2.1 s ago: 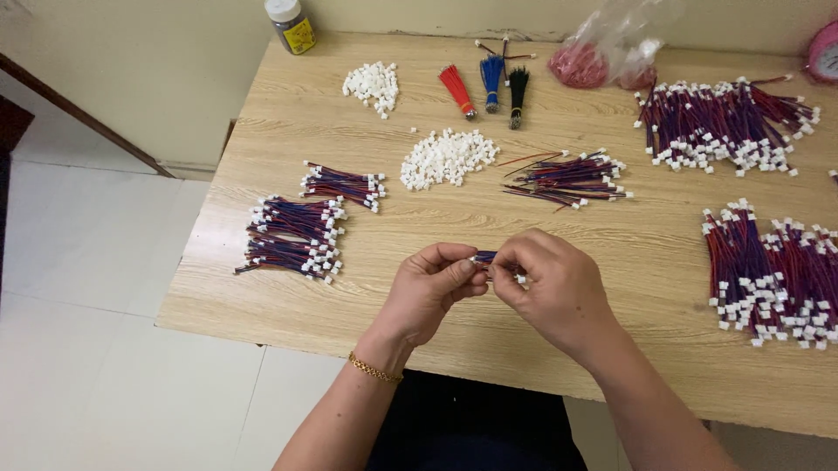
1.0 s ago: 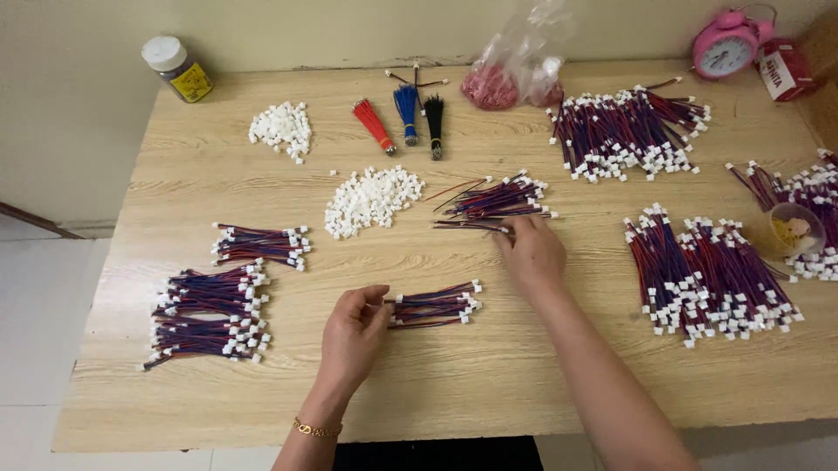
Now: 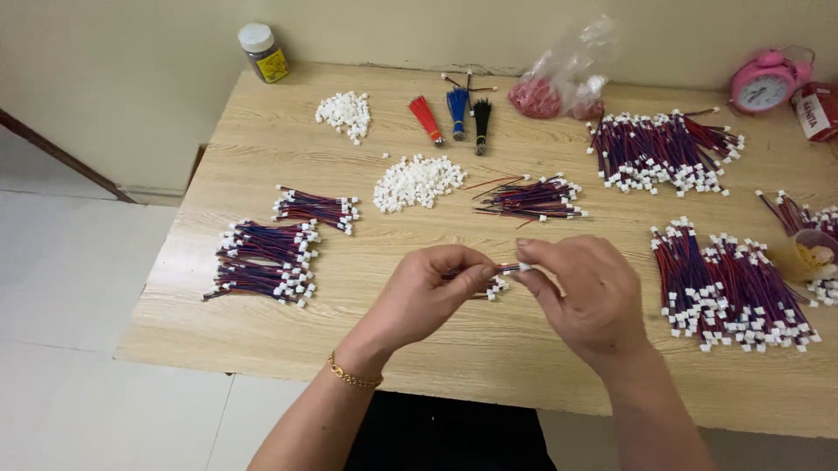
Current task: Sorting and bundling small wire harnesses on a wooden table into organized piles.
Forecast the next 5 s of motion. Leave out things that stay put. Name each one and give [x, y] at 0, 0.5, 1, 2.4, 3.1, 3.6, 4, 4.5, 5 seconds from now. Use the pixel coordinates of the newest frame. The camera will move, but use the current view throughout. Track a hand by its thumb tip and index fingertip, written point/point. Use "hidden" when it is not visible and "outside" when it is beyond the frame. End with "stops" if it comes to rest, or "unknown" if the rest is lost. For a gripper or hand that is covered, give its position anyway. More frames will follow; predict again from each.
red, blue and black wire harness: [495, 268] [469, 270] [465, 262] [472, 267] [467, 262] [467, 255] [483, 237] [485, 232] [500, 239]
left hand: [491, 273]/[497, 271] [450, 271]/[453, 274] [445, 264]/[449, 263] [449, 263]/[456, 256] [448, 263]/[451, 260] [435, 246]/[444, 246] [432, 213]/[428, 206] [436, 213]/[433, 202] [449, 209]/[445, 208]
right hand: [518, 266]/[520, 245] [490, 270]/[493, 253] [474, 266]/[467, 267] [477, 271]/[472, 278] [474, 263]/[471, 249] [468, 257]/[467, 258] [488, 249]/[484, 251] [488, 246]/[485, 250] [499, 251]/[495, 255]

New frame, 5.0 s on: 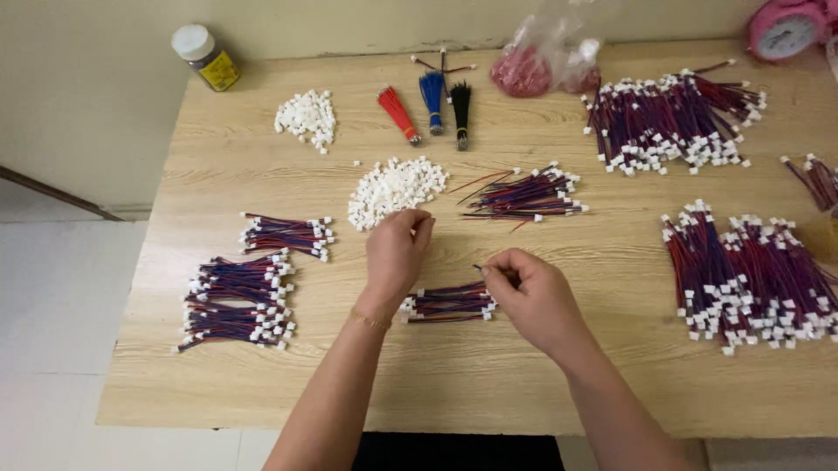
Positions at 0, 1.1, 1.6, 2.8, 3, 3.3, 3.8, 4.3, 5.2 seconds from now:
red, blue and black wire harness: [486, 271] [461, 312] [463, 314] [451, 311] [453, 310] [454, 309] [445, 299] [459, 286] hidden
red, blue and black wire harness: hidden hidden hidden hidden hidden hidden hidden [508, 215] [493, 277]
small white plastic connector: [429, 220] [444, 309] [446, 312] [437, 307] [439, 307] [440, 308] hidden hidden hidden
left hand: [431, 221]/[428, 219] [432, 308]/[443, 298] [437, 312]/[445, 300] [426, 305]/[437, 296] [428, 306]/[437, 297] [429, 307]/[438, 297] [431, 298]/[437, 287] [412, 287]/[413, 279] [486, 285]/[495, 271]
right hand: [488, 276]/[484, 280] [467, 333]/[470, 339] [471, 331]/[473, 337] [449, 335]/[451, 335] [455, 329]/[457, 336] [457, 325]/[459, 332] [442, 310]/[447, 308] [531, 231]/[542, 215] [502, 275]/[494, 268]

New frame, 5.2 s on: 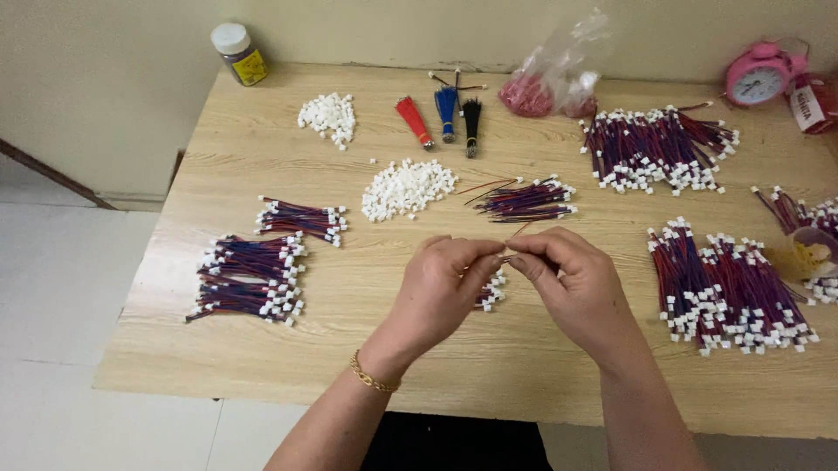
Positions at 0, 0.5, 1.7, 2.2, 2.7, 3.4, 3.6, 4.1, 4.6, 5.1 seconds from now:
red, blue and black wire harness: [504, 253] [492, 272] [458, 274] [456, 261] [463, 245] [460, 267] [464, 273] stops
left hand: [498, 259]/[506, 248] [439, 280]/[442, 291] [442, 278]/[446, 277] [422, 250]/[430, 248] [413, 218]/[413, 216] [438, 271]/[449, 264] [438, 277]/[449, 269] [447, 284]/[455, 273] [437, 270]/[445, 264] [438, 272]/[447, 266]
right hand: [513, 251]/[506, 245] [545, 260]/[540, 252] [466, 275]/[461, 268] [462, 269]/[460, 265] [476, 248]/[475, 248] [461, 277]/[464, 279] [462, 281]/[467, 283] [466, 291]/[467, 294] [457, 292]/[451, 279] [461, 284]/[465, 289]

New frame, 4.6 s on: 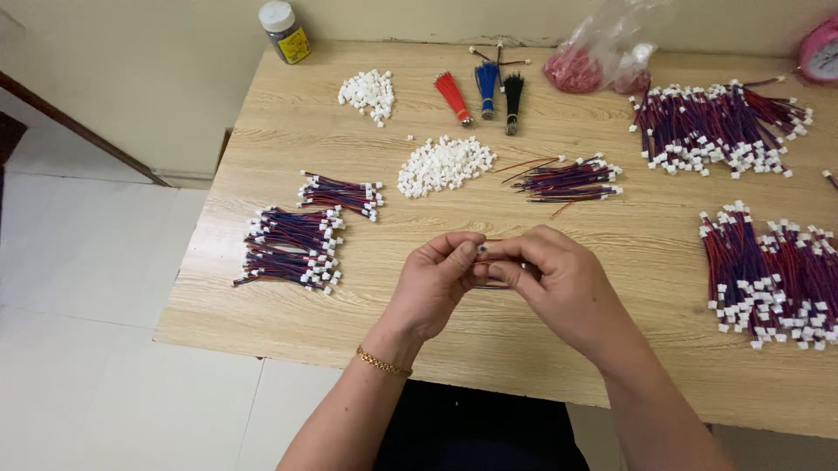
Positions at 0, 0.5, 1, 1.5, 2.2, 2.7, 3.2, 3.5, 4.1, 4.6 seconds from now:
red, blue and black wire harness: hidden hidden hidden hidden [500, 242] [524, 228] [515, 247] [515, 252] [508, 251] [509, 247]
left hand: [473, 245]/[481, 239] [474, 246]/[484, 241] [478, 247]/[486, 241] [481, 249]/[489, 243] [446, 257]/[448, 248] [519, 244]/[520, 211] [477, 253]/[484, 257] [472, 259]/[479, 262] [472, 253]/[478, 246] [476, 252]/[477, 252]
right hand: [494, 264]/[489, 250] [499, 256]/[503, 260] [511, 253]/[511, 260] [505, 247]/[502, 256] [536, 244]/[534, 229] [530, 234]/[529, 221] [557, 246]/[553, 242] [558, 250]/[558, 239] [523, 252]/[517, 259] [513, 253]/[505, 243]

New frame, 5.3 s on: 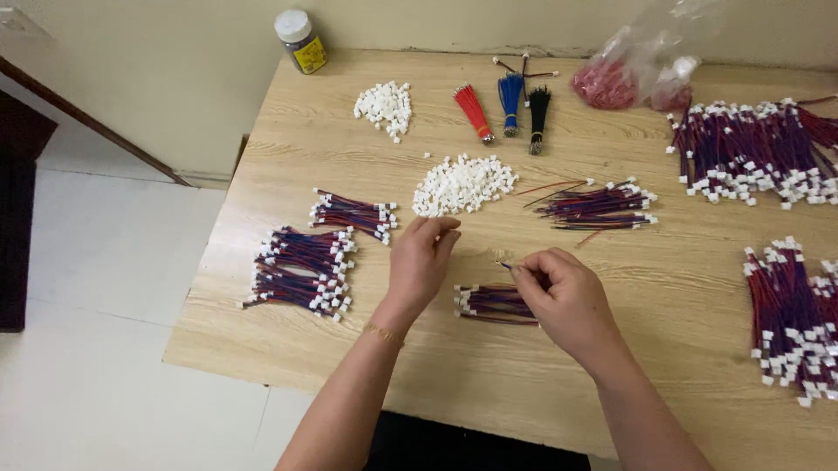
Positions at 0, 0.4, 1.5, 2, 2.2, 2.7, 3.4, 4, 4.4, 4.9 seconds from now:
red, blue and black wire harness: [513, 267] [526, 254] [520, 291] [518, 304] [519, 308] stops
small white plastic connector: hidden hidden [498, 282] [497, 294] [498, 298] [501, 304] [502, 302] [505, 307] stops
left hand: [459, 234]/[459, 226] [471, 213]/[469, 210] [494, 287]/[500, 271] [490, 299]/[497, 284] [490, 301]/[497, 286] [493, 306]/[499, 290] [496, 303]/[502, 288] [501, 310]/[507, 292] stops
right hand: [517, 274]/[515, 275] [529, 258]/[529, 260] [524, 298]/[528, 302] [525, 312]/[529, 319] [524, 319]/[528, 328] [528, 323]/[534, 329] stops

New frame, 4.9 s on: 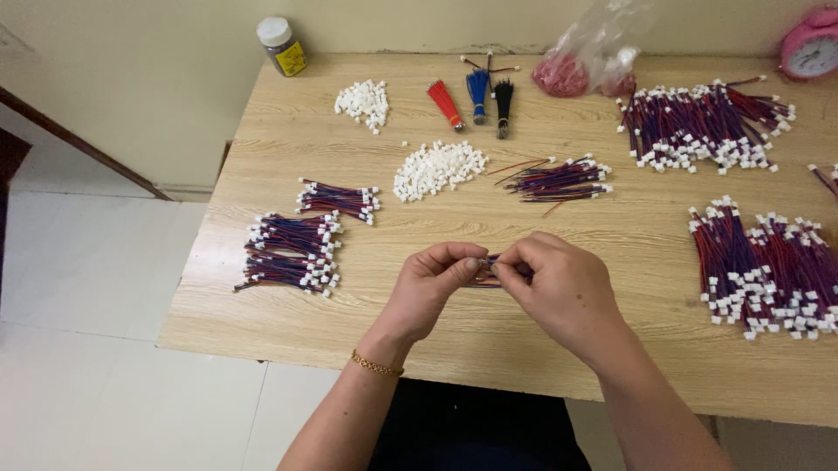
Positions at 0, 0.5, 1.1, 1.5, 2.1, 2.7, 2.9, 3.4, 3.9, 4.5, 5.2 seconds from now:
left hand: [478, 260]/[484, 249] [480, 264]/[484, 253] [485, 263]/[489, 251] [484, 262]/[489, 251] [490, 257]/[493, 245] [480, 259]/[484, 247] [482, 260]/[485, 248] [475, 251]/[480, 240] [477, 257]/[484, 245] [476, 258]/[482, 248] [463, 255]/[465, 247]
right hand: [502, 267]/[504, 273] [499, 266]/[500, 267] [502, 259]/[500, 268] [501, 262]/[499, 268] [502, 253]/[498, 257] [501, 255]/[507, 260] [504, 256]/[510, 264] [496, 264]/[498, 261] [491, 265]/[497, 269] [502, 256]/[509, 265] [500, 249]/[502, 248]

